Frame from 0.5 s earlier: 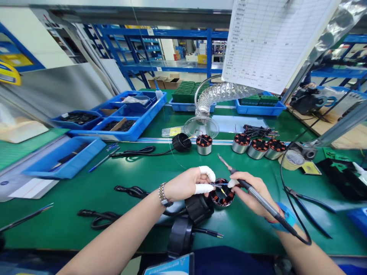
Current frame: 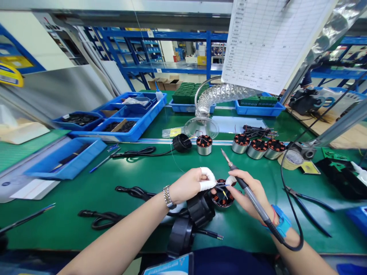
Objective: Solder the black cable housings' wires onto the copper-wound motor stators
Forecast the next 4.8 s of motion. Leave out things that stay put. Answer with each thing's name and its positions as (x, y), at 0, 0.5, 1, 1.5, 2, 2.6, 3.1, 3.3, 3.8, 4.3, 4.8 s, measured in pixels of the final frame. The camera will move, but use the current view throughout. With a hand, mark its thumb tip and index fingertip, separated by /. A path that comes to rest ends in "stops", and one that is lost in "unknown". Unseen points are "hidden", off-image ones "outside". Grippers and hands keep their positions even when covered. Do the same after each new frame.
soldering iron: (248, 191) (251, 192) (256, 193) (262, 196) (257, 195) (292, 223) (291, 221) (291, 220) (287, 218) (288, 214) (286, 215)
thin solder wire: (177, 163) (176, 167) (182, 163) (185, 163) (182, 163) (186, 162) stops
left hand: (220, 185)/(215, 186) (233, 190)/(228, 191) (231, 190)/(226, 198) stops
right hand: (230, 187)/(228, 175) (234, 190)/(235, 179) (233, 190)/(237, 179) (243, 194)/(248, 178) (237, 194)/(240, 177) (281, 219)/(272, 204) (278, 215)/(270, 205) (277, 214)/(268, 204) (272, 212)/(264, 202) stops

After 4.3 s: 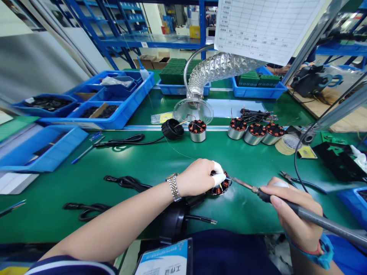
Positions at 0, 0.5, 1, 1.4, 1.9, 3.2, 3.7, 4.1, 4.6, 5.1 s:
soldering iron: (287, 205) (285, 206) (286, 206) (285, 206) (285, 205) (293, 206) (324, 177) (306, 169) (247, 191) (231, 187)
left hand: (224, 179)/(221, 184) (224, 179)/(221, 184) (224, 178)/(221, 183) (224, 177)/(221, 182) (224, 177)/(221, 183) (225, 177)/(221, 183) (226, 176)/(220, 184) (225, 178)/(220, 185) (224, 175)/(222, 181) (208, 177)/(213, 165)
right hand: (271, 200)/(264, 192) (270, 200)/(262, 191) (271, 200)/(262, 192) (271, 200)/(262, 191) (269, 199)/(261, 191) (279, 198)/(270, 190) (307, 167)/(304, 161) (294, 158)/(296, 152) (228, 205)/(240, 179) (211, 196)/(228, 171)

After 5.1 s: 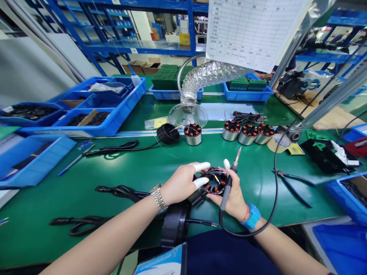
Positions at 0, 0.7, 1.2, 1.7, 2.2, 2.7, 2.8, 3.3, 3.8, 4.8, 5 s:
soldering iron: (228, 186) (237, 179) (234, 181) (232, 181) (251, 186) (236, 170) (236, 170) (239, 172) (238, 174) (238, 186) (241, 186)
copper-wound motor stator: (216, 183) (225, 205) (219, 205) (217, 177) (226, 173) stops
black housing with cable: (196, 196) (187, 185) (185, 187) (192, 193) (196, 192) (197, 194) (198, 194) (201, 191) (201, 191) (198, 195) (198, 196)
thin solder wire: (167, 152) hidden hidden (167, 154) (170, 154) (172, 152) (173, 152) (176, 150) (177, 150) (175, 153) (174, 153)
left hand: (207, 178)/(210, 166) (198, 162)/(204, 161) (197, 164)/(204, 162) (209, 175)/(211, 175) (215, 171)/(212, 178) (215, 176)/(212, 180) (215, 176)/(213, 180) (218, 173)/(217, 175) (220, 173)/(220, 175) (211, 181)/(213, 182) (214, 181)/(217, 180)
right hand: (210, 197)/(225, 171) (230, 180)/(222, 167) (224, 186)/(223, 165) (218, 190)/(228, 170) (230, 185)/(240, 174) (223, 172)/(227, 160) (224, 171)/(227, 160) (227, 174)/(230, 162) (226, 171)/(227, 162) (230, 182)/(229, 176) (231, 181)/(230, 174)

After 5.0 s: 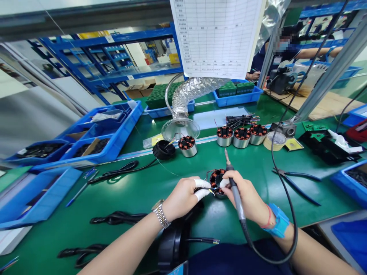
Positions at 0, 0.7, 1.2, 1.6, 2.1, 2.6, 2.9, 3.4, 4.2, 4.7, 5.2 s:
soldering iron: (236, 192) (240, 193) (237, 193) (236, 197) (241, 194) (237, 196) (241, 198) (240, 201) (252, 193) (228, 179) (192, 163)
copper-wound motor stator: (218, 182) (218, 182) (218, 182) (218, 182) (218, 182) (218, 182) (218, 182) (218, 182) (218, 182) (211, 174) (182, 160)
black housing with cable: (194, 209) (198, 208) (199, 207) (198, 208) (198, 207) (197, 203) (200, 205) (200, 205) (195, 199) (194, 194) (168, 164)
thin solder wire: (166, 169) (169, 166) (171, 166) (170, 166) (170, 168) (169, 167) (170, 168) (171, 168) (163, 162) (163, 162) hidden
left hand: (209, 191)/(213, 190) (213, 189)/(216, 188) (214, 188)/(218, 187) (213, 191)/(218, 187) (211, 190)/(213, 183) (213, 190)/(214, 192) (217, 190)/(220, 188) (217, 192)/(220, 189) (173, 189)/(186, 187) (107, 217)/(113, 209) (98, 192)/(98, 186)
right hand: (225, 189)/(222, 182) (228, 189)/(227, 180) (225, 191)/(224, 181) (226, 189)/(224, 184) (227, 188)/(230, 179) (223, 194)/(225, 184) (228, 194)/(228, 186) (228, 194)/(228, 186) (237, 190)/(237, 180) (221, 183)/(214, 175) (188, 168)/(185, 158)

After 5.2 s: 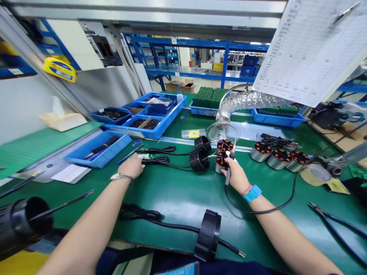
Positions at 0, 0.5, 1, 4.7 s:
soldering iron: (230, 168) (229, 162) (244, 163) hidden
copper-wound motor stator: (260, 151) (260, 151) (260, 151) (261, 203)
left hand: (144, 163)/(143, 158) (213, 160)/(217, 157) (209, 159)/(216, 152) (259, 198)/(256, 200)
right hand: (224, 170)/(224, 161) (226, 160)/(225, 152) (241, 158)/(241, 149) unknown

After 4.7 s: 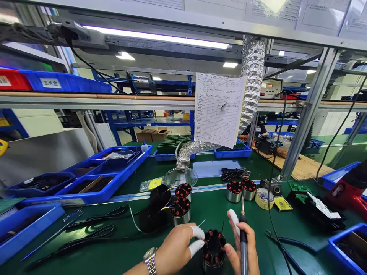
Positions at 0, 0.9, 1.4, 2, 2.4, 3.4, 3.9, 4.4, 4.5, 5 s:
soldering iron: hidden (268, 257) (256, 256) (254, 255) (252, 253) (257, 255) (265, 253) (269, 268) (251, 271) outside
left hand: (203, 243)/(203, 246) (199, 244)/(192, 251) (204, 233)/(200, 238) (223, 221)/(218, 226) (224, 223)/(220, 229) (231, 245)/(229, 252) outside (165, 270)/(160, 271) (165, 272)/(158, 274) outside

